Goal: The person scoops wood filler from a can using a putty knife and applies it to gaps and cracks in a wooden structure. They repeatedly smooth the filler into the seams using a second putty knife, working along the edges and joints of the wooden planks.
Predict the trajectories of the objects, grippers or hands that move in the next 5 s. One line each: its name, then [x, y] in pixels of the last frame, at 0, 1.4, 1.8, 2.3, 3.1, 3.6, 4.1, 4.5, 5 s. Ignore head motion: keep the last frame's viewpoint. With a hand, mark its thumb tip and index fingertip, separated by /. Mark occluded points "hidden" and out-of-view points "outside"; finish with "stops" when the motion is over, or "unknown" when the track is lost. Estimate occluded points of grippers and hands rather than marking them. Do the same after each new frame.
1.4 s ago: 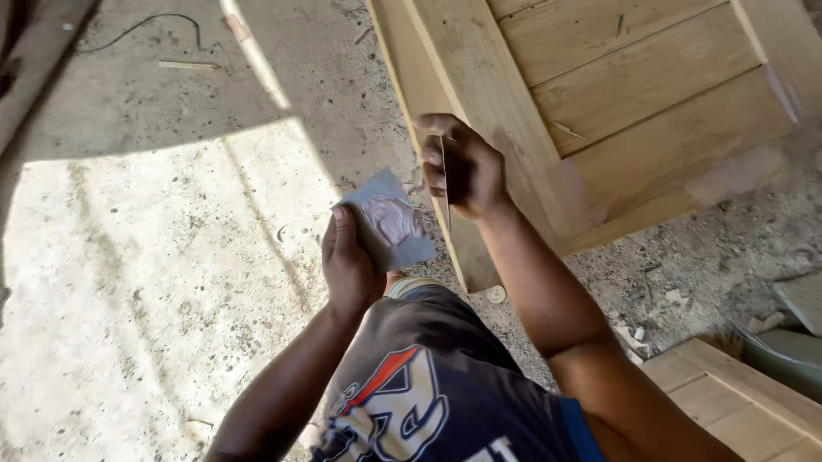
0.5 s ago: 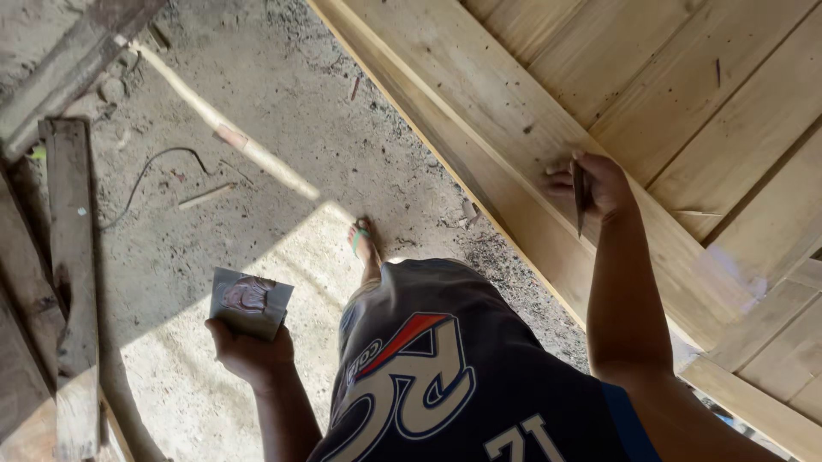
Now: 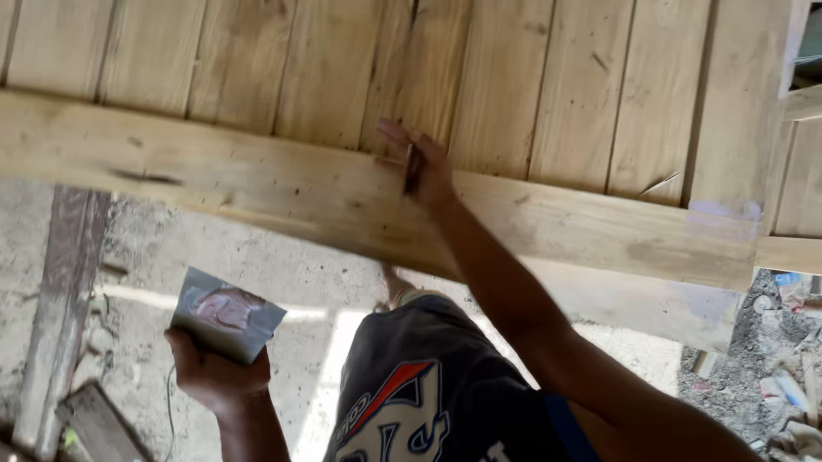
wide metal putty scraper: [226, 316] [291, 14] outside outside outside outside outside outside outside
thin metal putty scraper: [410, 169] [528, 131] [398, 100] outside outside outside outside outside outside
left hand: [167, 339]/[197, 301] outside outside outside outside outside outside outside outside
right hand: [421, 137]/[400, 136] [543, 127]/[535, 123] [399, 96]/[389, 99] outside outside [409, 8]/[392, 7] outside outside outside

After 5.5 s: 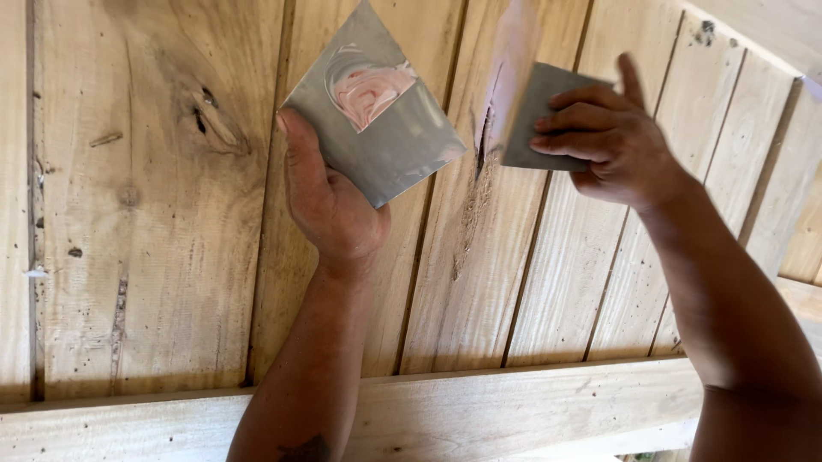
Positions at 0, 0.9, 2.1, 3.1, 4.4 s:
wide metal putty scraper: [372, 105] [428, 113] [424, 125] [375, 114] [458, 144]
thin metal putty scraper: [552, 118] [518, 189] [532, 158] hidden [552, 149]
left hand: [285, 122]/[345, 95] [352, 117]/[403, 72] [353, 143]/[402, 92] [287, 132]/[326, 93] [400, 141]/[445, 97]
right hand: [560, 140]/[540, 144] [545, 191]/[517, 177] [503, 180]/[497, 184] [540, 106]/[516, 101] [519, 144]/[504, 153]

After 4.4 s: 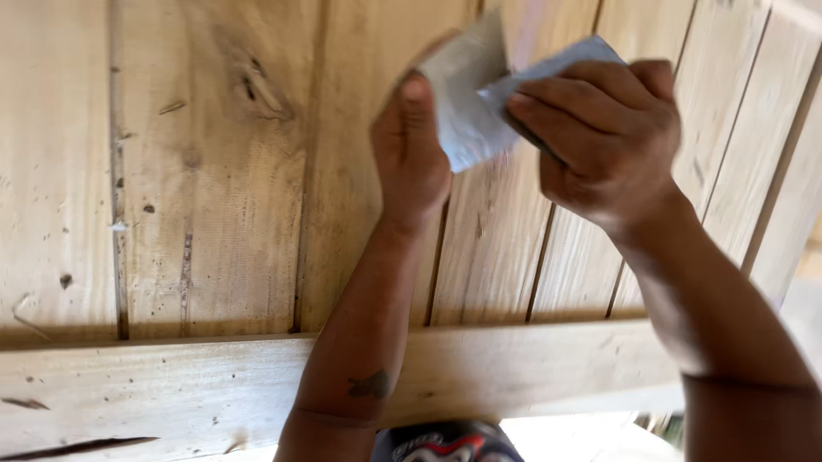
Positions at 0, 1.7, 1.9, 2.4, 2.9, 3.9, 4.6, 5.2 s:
wide metal putty scraper: [465, 95] [406, 70] [405, 76] [420, 80] [577, 273] [649, 396] [491, 333] [477, 355]
thin metal putty scraper: [552, 87] hidden [509, 42] [500, 250] [673, 293] [697, 390] outside outside
left hand: [411, 95]/[450, 52] [328, 69]/[380, 37] [321, 65]/[373, 35] [331, 52]/[362, 28] [515, 287]/[536, 230] [636, 434]/[644, 313] [440, 325]/[492, 310] [475, 319]/[471, 307]
right hand: [521, 86]/[509, 97] outside [548, 57]/[512, 44] [497, 259]/[482, 254] [640, 307]/[668, 282] [672, 369]/[689, 374] outside outside

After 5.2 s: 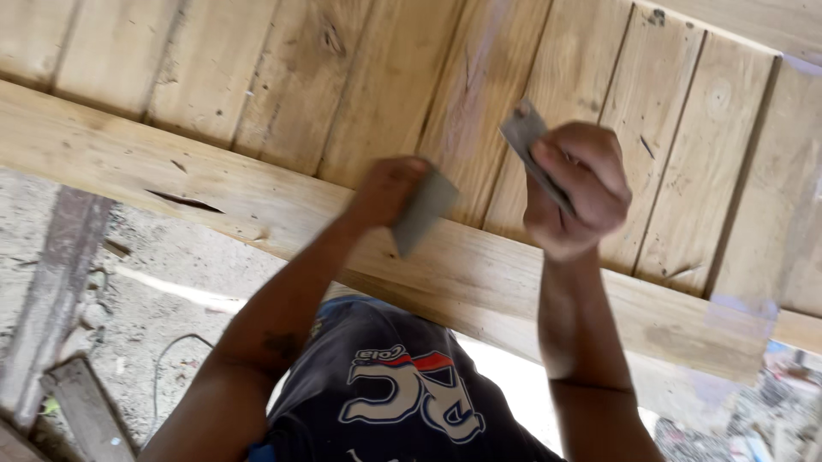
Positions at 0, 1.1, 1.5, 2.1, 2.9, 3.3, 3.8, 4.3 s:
wide metal putty scraper: [424, 209] [320, 194] [329, 208] [401, 212] [191, 289] [223, 171] [304, 72] [255, 224]
thin metal putty scraper: [534, 151] [459, 164] [488, 80] [433, 162] [299, 260] [360, 225] [401, 131] hidden
left hand: [421, 166]/[427, 176] [291, 161]/[306, 189] [307, 189]/[322, 194] [374, 209]/[376, 187] [166, 293]/[173, 262] [203, 182]/[215, 164] [286, 88]/[286, 81] [235, 215]/[248, 206]
right hand: [525, 164]/[526, 150] [462, 159]/[468, 157] [494, 76]/[497, 55] [429, 108]/[394, 109] [303, 266]/[306, 241] [355, 239]/[344, 227] [435, 134]/[402, 127] [518, 52]/[519, 48]

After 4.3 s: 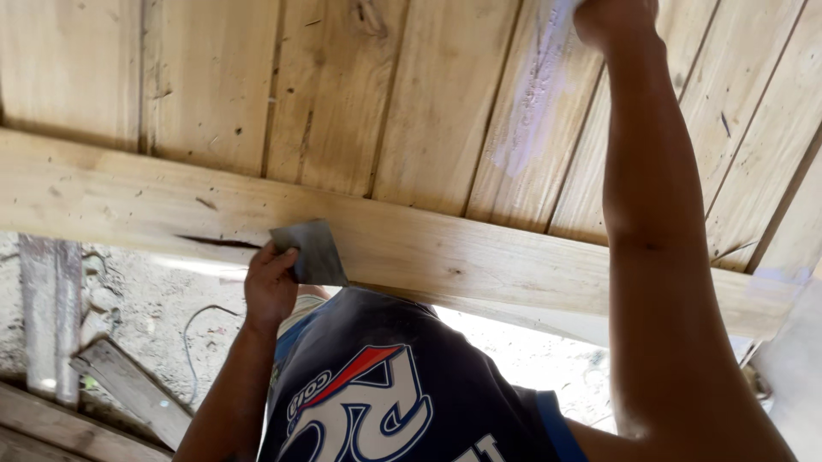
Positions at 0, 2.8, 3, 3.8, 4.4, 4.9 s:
wide metal putty scraper: [311, 253] outside outside outside [783, 78] [766, 45]
left hand: [288, 248]/[297, 233] outside outside outside [775, 87]/[757, 85] [769, 24]/[755, 25]
right hand: [598, 12]/[595, 3] outside outside outside outside outside

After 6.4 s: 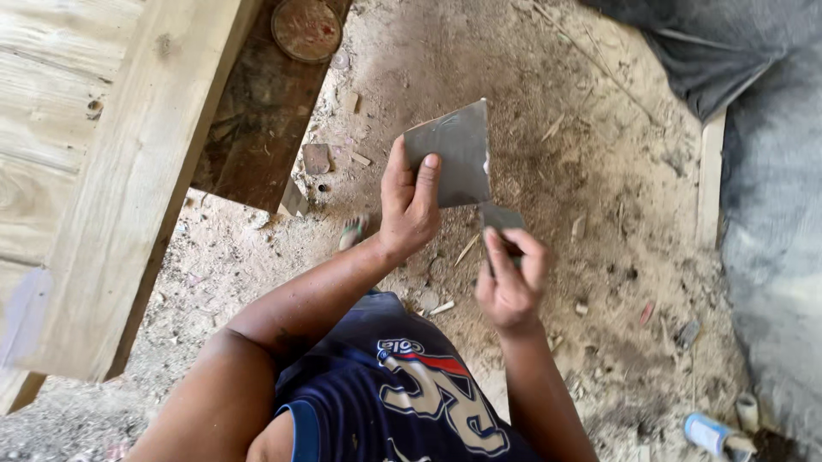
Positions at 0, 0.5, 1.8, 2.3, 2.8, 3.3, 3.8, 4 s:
wide metal putty scraper: [450, 157] outside outside outside outside outside outside outside
thin metal putty scraper: [501, 231] outside outside outside outside outside outside outside
left hand: [435, 159]/[434, 136] outside outside outside outside outside outside outside
right hand: [489, 249]/[490, 231] outside outside outside outside outside outside outside

